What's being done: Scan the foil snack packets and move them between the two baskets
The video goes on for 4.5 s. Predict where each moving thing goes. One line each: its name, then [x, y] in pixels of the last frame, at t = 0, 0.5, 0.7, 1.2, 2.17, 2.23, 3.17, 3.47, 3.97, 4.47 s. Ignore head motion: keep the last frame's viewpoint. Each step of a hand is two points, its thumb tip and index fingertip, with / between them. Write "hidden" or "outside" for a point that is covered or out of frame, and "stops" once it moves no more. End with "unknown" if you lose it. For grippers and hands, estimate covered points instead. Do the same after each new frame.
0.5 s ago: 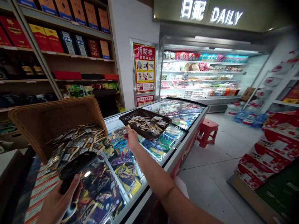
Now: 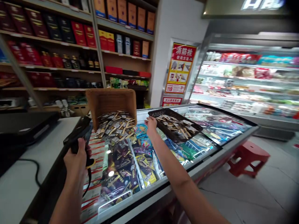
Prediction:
black handheld barcode scanner: [78, 136] [67, 139] [72, 138] [107, 137] [124, 143] [124, 142] [89, 139] [79, 138] [81, 138] [82, 138]
foil snack packet: hidden [103, 130] [107, 131] [140, 129] [144, 130] [144, 130] hidden hidden hidden hidden
foil snack packet: hidden hidden hidden hidden hidden hidden hidden [102, 134] [98, 139] [102, 131]
left hand: [89, 134]/[85, 144] [75, 138]/[78, 148] [81, 138]/[82, 146] [113, 140]/[108, 148] [128, 151]/[120, 158] [128, 150]/[120, 157] [99, 137]/[94, 146] [89, 137]/[86, 147] [90, 136]/[88, 146] [91, 135]/[88, 146]
right hand: [146, 118]/[148, 117] [99, 131]/[104, 133] [111, 128]/[112, 131] [143, 126]/[145, 127] [147, 122]/[150, 128] [147, 122]/[150, 128] unknown

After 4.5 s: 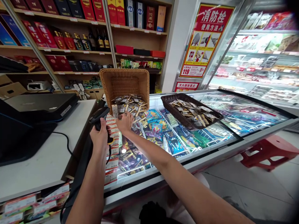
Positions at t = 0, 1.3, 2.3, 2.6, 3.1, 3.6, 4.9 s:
black handheld barcode scanner: [99, 116] [136, 125] [100, 115] [93, 118] [97, 118] [123, 120] [116, 117]
foil snack packet: [115, 112] [152, 116] [175, 98] hidden hidden hidden hidden
foil snack packet: hidden hidden hidden hidden [117, 109] [149, 114] [165, 103]
left hand: [106, 115]/[105, 124] [142, 132]/[133, 136] [110, 116]/[105, 123] [101, 118]/[99, 125] [107, 118]/[103, 125] [130, 126]/[123, 132] [123, 122]/[118, 127]
right hand: [118, 118]/[119, 117] [157, 107]/[157, 110] [179, 99]/[181, 99] [131, 108]/[133, 108] [122, 111]/[123, 109] [152, 107]/[153, 110] [166, 101]/[168, 101]

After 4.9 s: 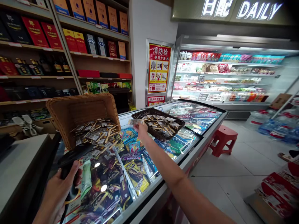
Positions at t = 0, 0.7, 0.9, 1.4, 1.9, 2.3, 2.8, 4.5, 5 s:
black handheld barcode scanner: [74, 157] [51, 164] [60, 162] [91, 158] [96, 158] [69, 158] [41, 167] [98, 159] [92, 158]
foil snack packet: hidden [101, 143] [111, 143] [124, 139] [123, 138] [139, 124] hidden hidden hidden
foil snack packet: hidden hidden hidden hidden hidden hidden [103, 144] [126, 138] [126, 137]
left hand: [85, 162]/[78, 171] [67, 162]/[62, 173] [72, 160]/[68, 172] [97, 165]/[90, 176] [103, 167]/[95, 175] [80, 160]/[74, 171] [58, 162]/[54, 173] [103, 168]/[96, 177] [97, 165]/[90, 177]
right hand: [137, 121]/[139, 121] [103, 139]/[106, 141] [110, 135]/[115, 135] [128, 132]/[130, 133] [128, 132]/[129, 134] [134, 123]/[136, 124] [103, 140]/[106, 140] [131, 130]/[132, 131] [131, 131]/[133, 131]

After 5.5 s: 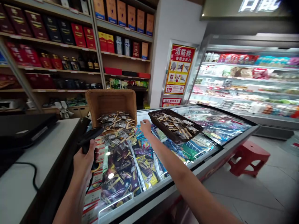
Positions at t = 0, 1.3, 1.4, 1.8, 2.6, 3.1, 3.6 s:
black handheld barcode scanner: hidden [120, 142] [121, 143] [120, 143] [91, 139] [95, 139] [111, 139]
foil snack packet: hidden hidden hidden hidden [116, 139] [116, 139] [142, 131]
right hand: [141, 121]/[142, 120] [145, 129]/[148, 127] [144, 129]/[148, 127] [144, 130]/[147, 129] [117, 136]/[121, 136] [115, 146]/[118, 136] [146, 126]/[148, 129]

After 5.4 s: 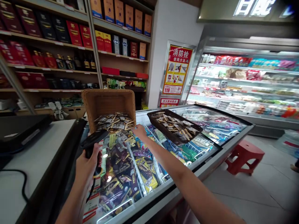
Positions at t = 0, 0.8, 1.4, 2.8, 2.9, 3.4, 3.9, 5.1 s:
black handheld barcode scanner: [93, 141] [105, 141] [124, 146] [94, 143] [95, 143] [105, 140] [118, 143] [112, 143]
foil snack packet: hidden hidden hidden hidden [102, 122] [138, 130] [144, 132] [156, 114]
left hand: [102, 142]/[98, 152] [112, 145]/[106, 152] [127, 156]/[120, 162] [100, 145]/[98, 156] [102, 145]/[99, 155] [112, 144]/[107, 153] [124, 148]/[117, 158] [118, 147]/[112, 157]
right hand: [126, 130]/[132, 128] [143, 129]/[144, 133] [148, 126]/[149, 131] [105, 122]/[103, 121] [107, 120]/[102, 121] [146, 129]/[146, 128] [151, 130]/[152, 130] [155, 118]/[154, 113]

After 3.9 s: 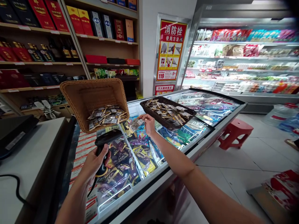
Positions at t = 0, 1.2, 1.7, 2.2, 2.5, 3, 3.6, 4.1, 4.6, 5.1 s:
black handheld barcode scanner: [107, 139] [100, 139] [95, 139] [90, 140] [95, 138] [104, 137] [112, 140] [102, 139] [62, 144] [69, 142]
foil snack packet: [136, 124] [148, 104] hidden hidden hidden hidden hidden hidden hidden hidden
foil snack packet: hidden hidden hidden [110, 115] [123, 126] [131, 126] [136, 124] [141, 113] hidden hidden
right hand: [143, 121]/[144, 121] [147, 107]/[146, 102] [109, 111]/[105, 109] [119, 116]/[113, 116] [129, 125]/[127, 126] [136, 119]/[138, 122] [142, 116]/[143, 119] [148, 110]/[148, 112] unknown

